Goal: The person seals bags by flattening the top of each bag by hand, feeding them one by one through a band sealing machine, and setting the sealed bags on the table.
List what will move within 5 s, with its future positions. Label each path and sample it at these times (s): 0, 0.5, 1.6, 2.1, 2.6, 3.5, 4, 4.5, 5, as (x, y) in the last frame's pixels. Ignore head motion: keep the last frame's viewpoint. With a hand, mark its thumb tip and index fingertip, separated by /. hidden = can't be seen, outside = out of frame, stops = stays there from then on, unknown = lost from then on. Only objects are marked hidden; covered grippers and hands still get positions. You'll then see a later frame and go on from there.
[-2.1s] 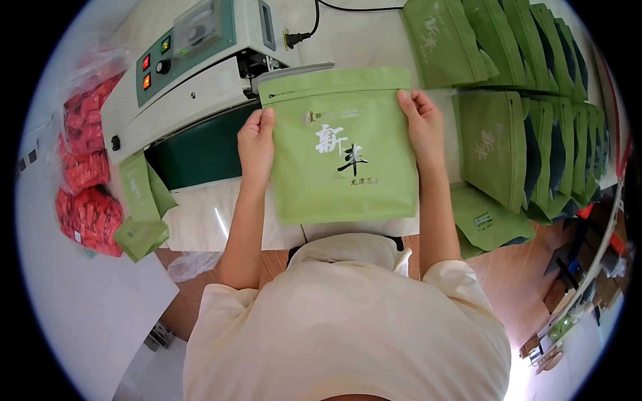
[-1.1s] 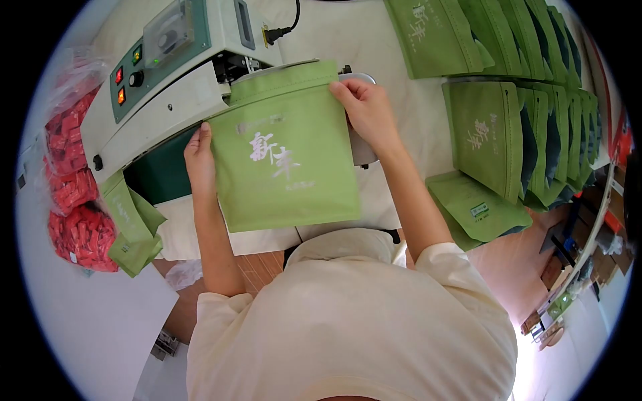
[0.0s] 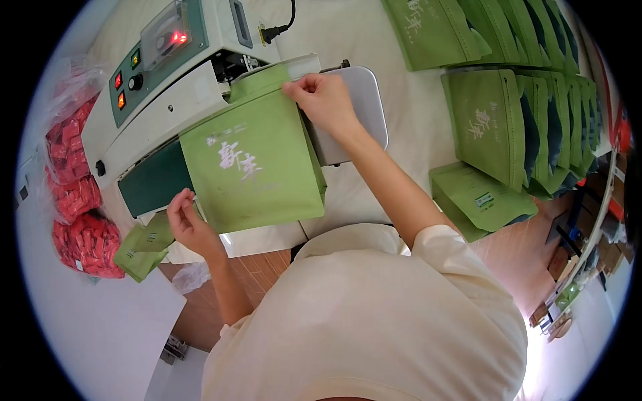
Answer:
green printed zip pouch: (251, 157) (239, 161) (158, 192) stops
green printed zip pouch: (480, 200) (480, 200) (480, 200) (476, 202) (369, 201) (342, 167) (336, 143) (312, 146) (284, 149)
left hand: (183, 200)/(185, 192) (173, 209)/(174, 200) (173, 231)/(174, 221) (252, 234)/(257, 226) (379, 260)/(386, 242) (282, 142)/(285, 126) (257, 101)/(259, 106) (227, 110)/(237, 113) (204, 119)/(212, 121)
right hand: (287, 88)/(293, 95) (265, 94)/(272, 101) (282, 115)/(283, 105) (513, 230)/(513, 216) (400, 246)/(398, 246) (398, 121)/(392, 115) (388, 76)/(390, 87) (371, 75)/(370, 90) (333, 80)/(337, 89)

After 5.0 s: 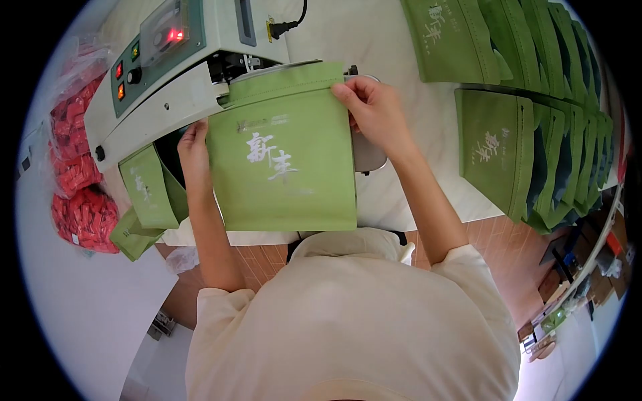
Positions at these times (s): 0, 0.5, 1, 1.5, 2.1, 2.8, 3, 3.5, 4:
green printed zip pouch: (167, 221) (167, 221) (167, 221) (167, 221) (167, 221) (167, 221) (167, 221) (151, 240) (124, 232)
green printed zip pouch: (283, 150) (267, 153) (251, 155) (237, 160) (220, 168) (208, 148) stops
left hand: (201, 117)/(211, 117) (191, 143)/(190, 136) (179, 187)/(179, 177) (181, 195)/(180, 185) (179, 204)/(179, 194) (153, 262)/(148, 271) (143, 243)/(144, 251) (147, 246)/(152, 244) (125, 248)/(124, 250)
right hand: (336, 89)/(340, 98) (315, 91)/(324, 100) (290, 92)/(298, 101) (268, 99)/(276, 108) (244, 104)/(253, 111) (227, 164)/(234, 173) (203, 240)/(210, 239) (157, 252)/(160, 248) (167, 255)/(167, 252)

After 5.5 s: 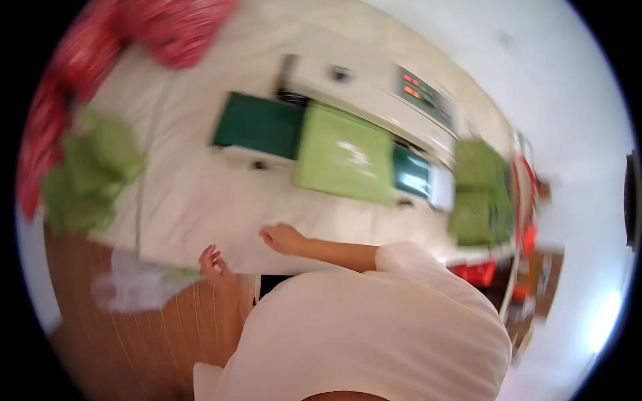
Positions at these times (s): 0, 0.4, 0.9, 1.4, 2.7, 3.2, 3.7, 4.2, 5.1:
green printed zip pouch: hidden (491, 246) (503, 250) (497, 249) (440, 245) (466, 215) (469, 203) (460, 193) (443, 185)
left hand: (220, 258)/(215, 246) (285, 204)/(289, 193) (440, 246)/(445, 247) (449, 243)/(454, 242) (415, 264)/(416, 262) (439, 195)/(442, 192) (443, 180)/(442, 175) (434, 162)/(427, 163) (416, 148)/(410, 151)
right hand: (265, 237)/(265, 237) (413, 259)/(413, 255) (494, 253)/(501, 247) (487, 253)/(487, 252) (435, 264)/(431, 264) (460, 205)/(458, 201) (464, 191)/(463, 187) (461, 180)/(458, 185) (455, 170)/(451, 175)

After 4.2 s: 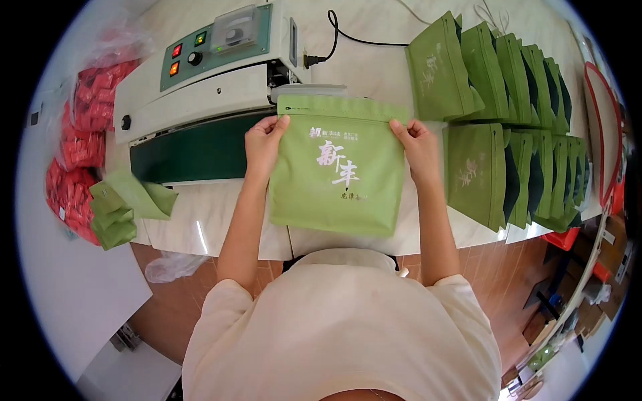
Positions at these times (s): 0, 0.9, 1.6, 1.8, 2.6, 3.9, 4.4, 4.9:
green printed zip pouch: (339, 165) (305, 157) (284, 157) (280, 155) (259, 160) (197, 164) stops
green printed zip pouch: hidden hidden hidden hidden hidden hidden (553, 219) (528, 257)
left hand: (286, 117)/(287, 119) (245, 114)/(252, 116) (219, 143)/(220, 135) (209, 175)/(212, 167) (288, 226)/(302, 227) (276, 238)/(288, 240) (332, 264)/(346, 269) (356, 270)/(367, 275)
right hand: (394, 122)/(394, 131) (361, 107)/(360, 117) (337, 105)/(340, 114) (332, 104)/(334, 113) (305, 104)/(306, 113) (358, 126)/(359, 129) (559, 220)/(553, 228) (526, 261)/(517, 263)

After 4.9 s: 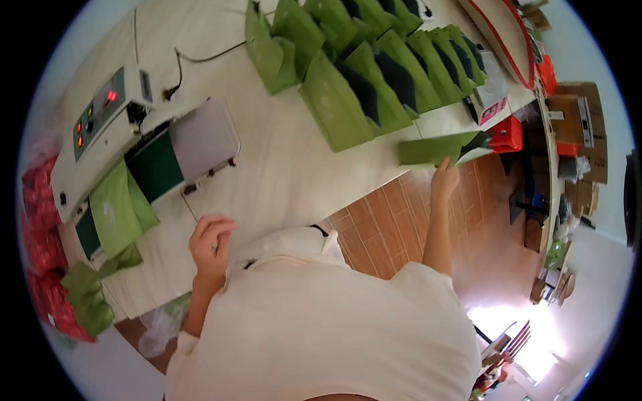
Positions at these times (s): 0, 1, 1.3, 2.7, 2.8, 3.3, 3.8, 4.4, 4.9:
green printed zip pouch: (441, 149) (218, 242) (238, 236) (210, 238) (215, 240) (227, 237) (236, 235) (222, 234) (214, 229)
left hand: (224, 227)/(232, 226) (214, 238)/(210, 215) (242, 228)/(246, 219) (189, 250)/(179, 251) (193, 259)/(188, 259) (224, 267)/(224, 261) (236, 271)/(239, 267) (225, 251)/(227, 248) (176, 230)/(180, 222)
right hand: (445, 157)/(440, 166) (234, 273)/(226, 268) (270, 249)/(266, 242) (259, 254)/(256, 254) (260, 255)/(256, 254) (253, 259)/(253, 256) (263, 257)/(267, 258) (258, 237)/(256, 240) (243, 193)/(241, 193)

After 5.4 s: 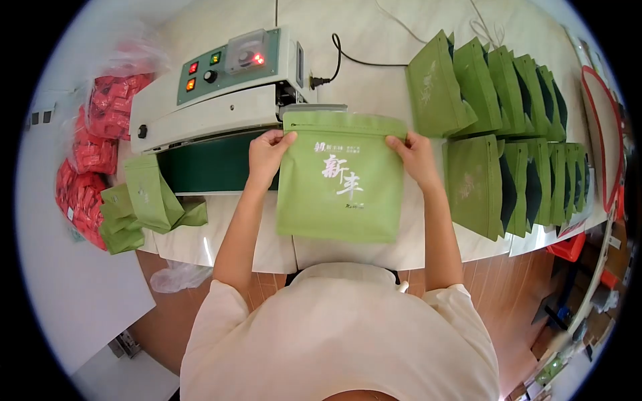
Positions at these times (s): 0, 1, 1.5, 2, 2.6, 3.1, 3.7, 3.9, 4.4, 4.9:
green printed zip pouch: (191, 215) (191, 215) (191, 215) (191, 215) (191, 215) (191, 215) (191, 215) (191, 215) (191, 215) (175, 239)
green printed zip pouch: (150, 192) (150, 192) (150, 192) (150, 192) (150, 192) (150, 192) (150, 192) (150, 192) (150, 192) (128, 234)
green printed zip pouch: (341, 177) (314, 175) (295, 174) (285, 173) (271, 172) (261, 173) (247, 176) (246, 175) (205, 192) (205, 192)
left hand: (294, 135)/(292, 137) (259, 132)/(265, 134) (241, 134)/(246, 136) (214, 181)/(217, 172) (205, 218)/(202, 210) (211, 222)/(207, 214) (196, 257)/(196, 253) (190, 265)/(190, 264) (153, 247)/(152, 253) (153, 257)/(159, 256)
right hand: (387, 139)/(389, 144) (370, 124)/(366, 135) (348, 122)/(347, 133) (332, 122)/(337, 134) (316, 123)/(319, 135) (301, 123)/(303, 134) (286, 124)/(290, 132) (284, 125)/(286, 130) (153, 192)/(155, 174) (126, 227)/(133, 225)

